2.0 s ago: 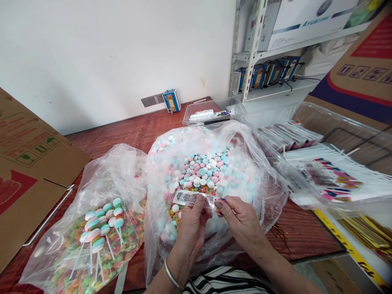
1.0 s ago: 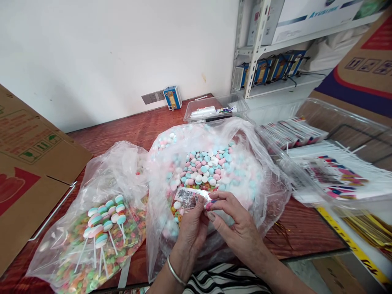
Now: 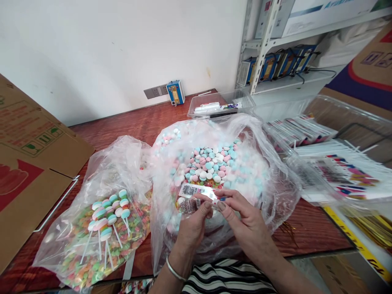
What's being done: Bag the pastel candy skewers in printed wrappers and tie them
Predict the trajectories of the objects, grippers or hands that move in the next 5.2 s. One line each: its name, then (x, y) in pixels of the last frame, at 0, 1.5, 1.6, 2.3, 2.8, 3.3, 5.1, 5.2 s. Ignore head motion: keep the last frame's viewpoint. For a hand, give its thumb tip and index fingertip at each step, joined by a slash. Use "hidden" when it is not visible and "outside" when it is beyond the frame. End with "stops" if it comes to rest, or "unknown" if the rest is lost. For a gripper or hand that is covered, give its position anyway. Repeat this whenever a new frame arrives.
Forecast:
printed clear wrapper: (197, 206) (203, 206) (203, 206) (166, 221) outside outside (167, 201) (168, 201)
pastel candy skewer: (104, 226) (104, 226) (104, 226) (104, 226) (104, 226) (108, 225) (214, 208) (215, 207)
left hand: (210, 201)/(208, 202) (201, 197)/(201, 202) (201, 196)/(202, 204) (176, 213)/(176, 211) outside outside (179, 193)/(178, 196) (180, 194)/(180, 197)
right hand: (220, 205)/(214, 208) (214, 220)/(211, 203) (215, 223)/(212, 205) (186, 242)/(177, 225) (117, 231)/(122, 235) (116, 246)/(119, 250) (262, 240)/(252, 228) (261, 236)/(253, 226)

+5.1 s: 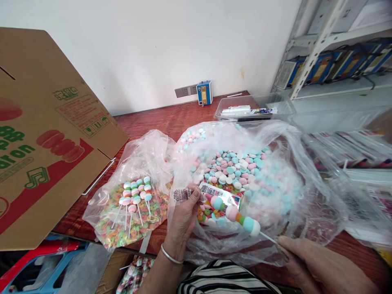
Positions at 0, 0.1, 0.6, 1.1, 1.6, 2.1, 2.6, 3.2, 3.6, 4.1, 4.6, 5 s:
printed clear wrapper: (187, 195) (188, 195) (196, 194) (197, 193) (203, 186) (207, 189) (209, 191) (210, 188) (211, 188) (212, 189) (215, 189) (218, 191)
pastel candy skewer: (232, 213) (234, 213) (235, 209) (237, 211) (231, 211) (228, 208) (225, 205) (223, 201) (222, 201) (223, 198) (225, 199) (227, 202)
left hand: (199, 190)/(197, 193) (200, 191)/(199, 194) (209, 188)/(206, 191) (212, 187)/(209, 192) (216, 183)/(214, 183) (215, 179)/(218, 183) (219, 180)/(220, 187) (215, 181)/(215, 178) (216, 179)/(222, 184) (218, 178)/(218, 179) (219, 177)/(224, 182) (210, 174)/(221, 187)
right hand: (283, 260)/(273, 245) (283, 256)/(275, 243) (277, 251)/(269, 242) (277, 247)/(271, 247) (264, 244)/(251, 248) (255, 244)/(250, 245) (248, 239)/(241, 232) (245, 221)/(241, 234) (242, 227)/(239, 234) (241, 227)/(238, 228) (248, 221)/(246, 235) (249, 223)/(246, 237)

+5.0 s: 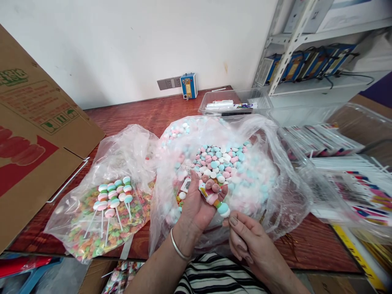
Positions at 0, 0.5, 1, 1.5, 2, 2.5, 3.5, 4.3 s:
printed clear wrapper: (201, 187) (198, 182) (199, 183) (202, 178) (208, 176) stops
pastel candy skewer: (211, 197) (208, 194) (209, 193) (210, 188) (214, 187) (212, 184) stops
left hand: (193, 170)/(205, 183) (201, 170)/(206, 171) (204, 167)/(209, 179) (216, 177)/(217, 172) (214, 173)/(222, 186) (211, 171)/(219, 174) (202, 164)/(210, 170) (209, 164)/(214, 167)
right hand: (231, 216)/(229, 230) (230, 215)/(224, 229) (229, 223)/(221, 211) (232, 216)/(225, 228) (232, 219)/(226, 221) (230, 212)/(227, 223) (234, 209)/(231, 223) (228, 213)/(226, 209)

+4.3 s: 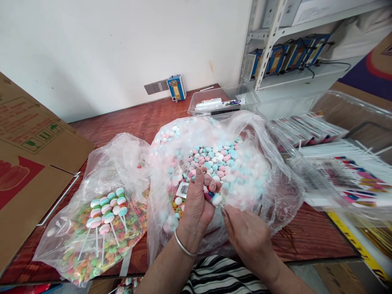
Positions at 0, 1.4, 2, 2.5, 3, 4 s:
printed clear wrapper: (198, 180) (204, 171) (208, 167) (206, 165) (210, 166) (203, 169)
pastel candy skewer: (205, 187) (209, 177) (209, 169) (207, 167) (211, 169) (206, 172)
left hand: (199, 167)/(205, 170) (206, 162)/(213, 165) (207, 152)/(209, 152) (196, 146)/(202, 147) (213, 152)/(213, 156) (204, 153)/(205, 156)
right hand: (224, 215)/(221, 211) (227, 200)/(226, 214) (226, 186)/(224, 200) (232, 190)/(226, 204) (226, 190)/(223, 192) (233, 184)/(229, 186)

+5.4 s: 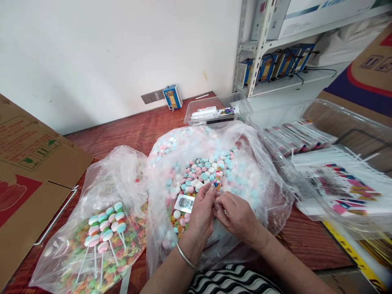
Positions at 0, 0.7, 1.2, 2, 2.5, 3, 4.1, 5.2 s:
printed clear wrapper: (216, 186) (221, 183) (221, 179) (229, 180) (232, 178) (237, 178) (239, 180) (234, 188)
pastel candy skewer: (216, 187) (221, 184) (221, 181) (228, 183) (231, 181) (236, 180) (239, 182) (235, 191)
left hand: (217, 187)/(214, 183) (228, 189)/(222, 180) (226, 189)/(224, 184) (225, 186)/(222, 185) (232, 186)/(225, 184) (232, 181)/(231, 185) (238, 186)/(240, 188) (231, 180)/(236, 184)
right hand: (219, 203)/(219, 211) (227, 190)/(225, 195) (227, 195)/(225, 199) (234, 187)/(233, 192) (238, 185)/(237, 192) (242, 190)/(242, 185) (246, 204)/(239, 183) (244, 210)/(234, 197)

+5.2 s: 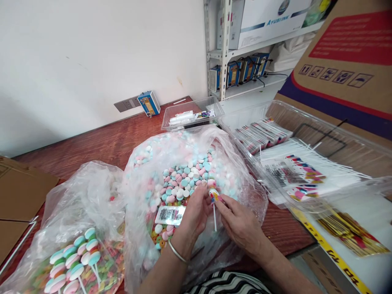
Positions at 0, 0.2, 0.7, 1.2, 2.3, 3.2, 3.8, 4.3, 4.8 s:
printed clear wrapper: (212, 191) (208, 194) (209, 187) (207, 186) (208, 186) (209, 190) (204, 194) (204, 195) (197, 195)
pastel candy skewer: (213, 194) (208, 196) (209, 190) (207, 188) (208, 188) (210, 191) (204, 195) (205, 197) (199, 197)
left hand: (208, 184)/(213, 187) (210, 181)/(212, 178) (210, 189)/(213, 190) (208, 193)/(200, 179) (211, 196)/(213, 199) (212, 192)/(219, 193) (211, 204)/(216, 200) (208, 204)/(198, 192) (201, 202)/(202, 199)
right hand: (222, 211)/(212, 200) (222, 217)/(210, 207) (217, 210)/(209, 197) (217, 207)/(210, 195) (217, 202)/(210, 194) (219, 208)/(211, 209) (213, 213)/(205, 213) (217, 216)/(212, 213) (214, 219)/(208, 205)

